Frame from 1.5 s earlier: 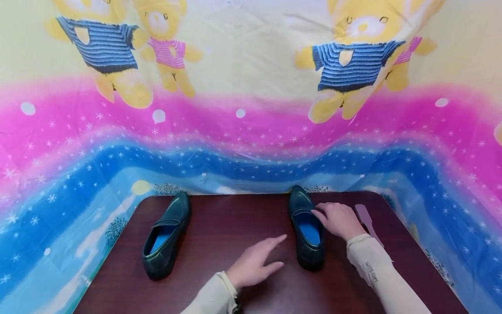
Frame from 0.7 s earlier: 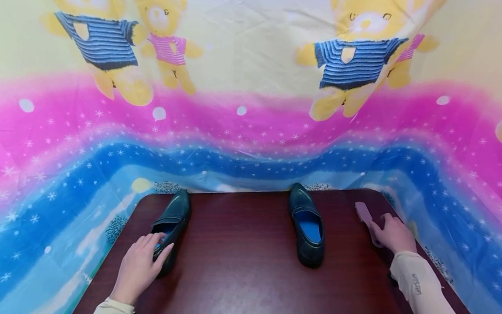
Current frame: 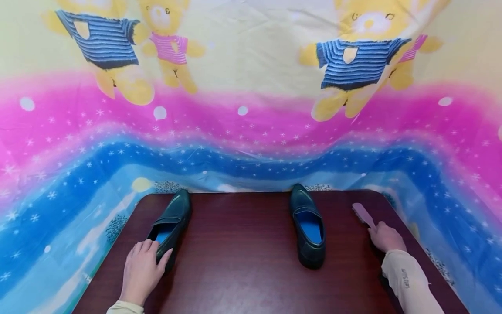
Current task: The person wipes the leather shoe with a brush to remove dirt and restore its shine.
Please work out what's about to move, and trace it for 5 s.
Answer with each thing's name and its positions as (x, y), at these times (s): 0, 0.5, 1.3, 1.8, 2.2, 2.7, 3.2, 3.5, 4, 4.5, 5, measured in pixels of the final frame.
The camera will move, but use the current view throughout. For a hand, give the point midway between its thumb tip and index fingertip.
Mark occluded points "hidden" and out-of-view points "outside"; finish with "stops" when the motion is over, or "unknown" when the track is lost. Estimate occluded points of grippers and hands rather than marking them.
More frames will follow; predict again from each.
dark green leather loafer: (170, 228) (173, 228) (216, 234) (214, 234) (220, 238) (221, 232) (219, 231) (217, 229) (212, 231) (218, 228) (220, 228)
pink shoe brush: (366, 218) (367, 216) (322, 195) (311, 196) (308, 184) (270, 180) (243, 212) (233, 219) (223, 225) (195, 242) (198, 240)
left hand: (167, 251) (168, 251) (192, 254) (189, 244) (194, 244) (197, 236) (195, 232) (195, 236) stops
right hand: (378, 232) (378, 228) (334, 213) (323, 213) (315, 200) (277, 197) (252, 226) (243, 234) (234, 239) (208, 254) (212, 250)

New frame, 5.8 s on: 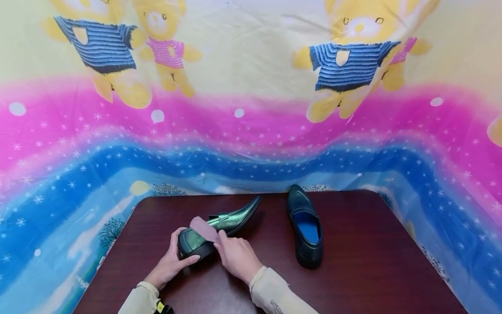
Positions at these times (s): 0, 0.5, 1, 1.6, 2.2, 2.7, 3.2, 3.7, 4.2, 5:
dark green leather loafer: (220, 227) (219, 227) (215, 231) stops
pink shoe brush: (207, 232) (198, 238) (217, 226) (205, 243) (225, 225) (232, 223) (240, 214) (227, 231) (242, 216) (244, 211)
right hand: (220, 245) (212, 250) (227, 241) (221, 254) (237, 241) (243, 237) (249, 230) (241, 243) (252, 231) (254, 224)

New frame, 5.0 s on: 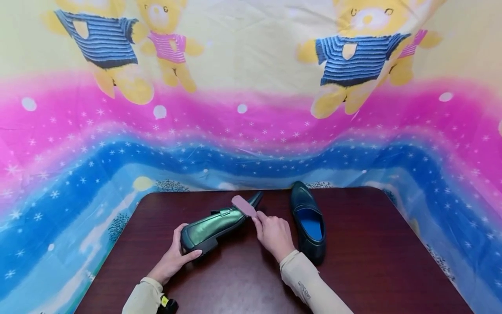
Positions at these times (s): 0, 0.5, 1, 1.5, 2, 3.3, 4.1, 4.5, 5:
pink shoe brush: (247, 208) (254, 202) (250, 211) (265, 199) (253, 207) (252, 210) (271, 194) (257, 201) (248, 226)
right hand: (257, 221) (263, 214) (260, 217) (273, 206) (265, 213) (262, 216) (278, 203) (267, 211) (258, 242)

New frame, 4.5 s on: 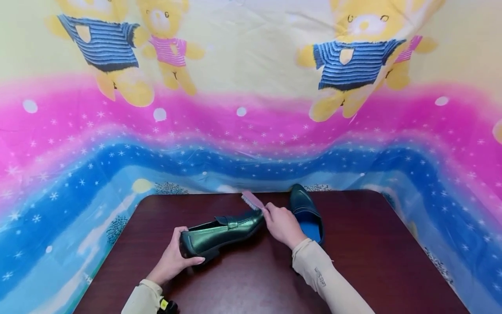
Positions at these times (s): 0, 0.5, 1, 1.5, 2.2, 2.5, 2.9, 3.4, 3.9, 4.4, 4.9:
pink shoe brush: (256, 203) (246, 229) (252, 228) (270, 214) (256, 222) (268, 215) (248, 222) (249, 225) (265, 217) (264, 213) (238, 220)
right hand: (266, 214) (256, 244) (261, 245) (275, 228) (264, 237) (274, 230) (258, 235) (259, 239) (273, 232) (272, 226) (243, 223)

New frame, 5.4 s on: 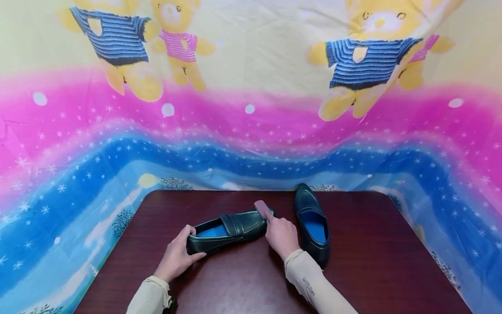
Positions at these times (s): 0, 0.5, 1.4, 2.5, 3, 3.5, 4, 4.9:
pink shoe brush: (265, 212) (248, 215) (256, 213) (267, 210) (249, 211) (246, 214) (269, 209) (269, 211)
right hand: (269, 219) (255, 219) (260, 218) (271, 217) (253, 214) (250, 218) (271, 219) (271, 222)

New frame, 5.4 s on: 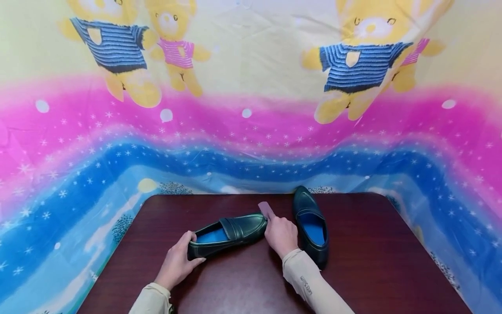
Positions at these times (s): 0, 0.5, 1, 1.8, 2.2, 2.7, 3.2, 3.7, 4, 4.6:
dark green leather loafer: (230, 234) (229, 233) (231, 230) (225, 224) (225, 226) (225, 226) (227, 228) (230, 224) (231, 223) (226, 227)
pink shoe brush: (267, 212) (263, 210) (258, 207) (252, 206) (249, 210) (247, 212) (245, 211) (210, 235) (210, 235) (233, 220)
left hand: (202, 251) (192, 228) (200, 234) (201, 235) (192, 233) (200, 235) (199, 232) (199, 225) stops
right hand: (271, 219) (267, 215) (262, 211) (258, 212) (255, 215) (253, 219) (251, 219) (218, 243) (217, 246) (238, 231)

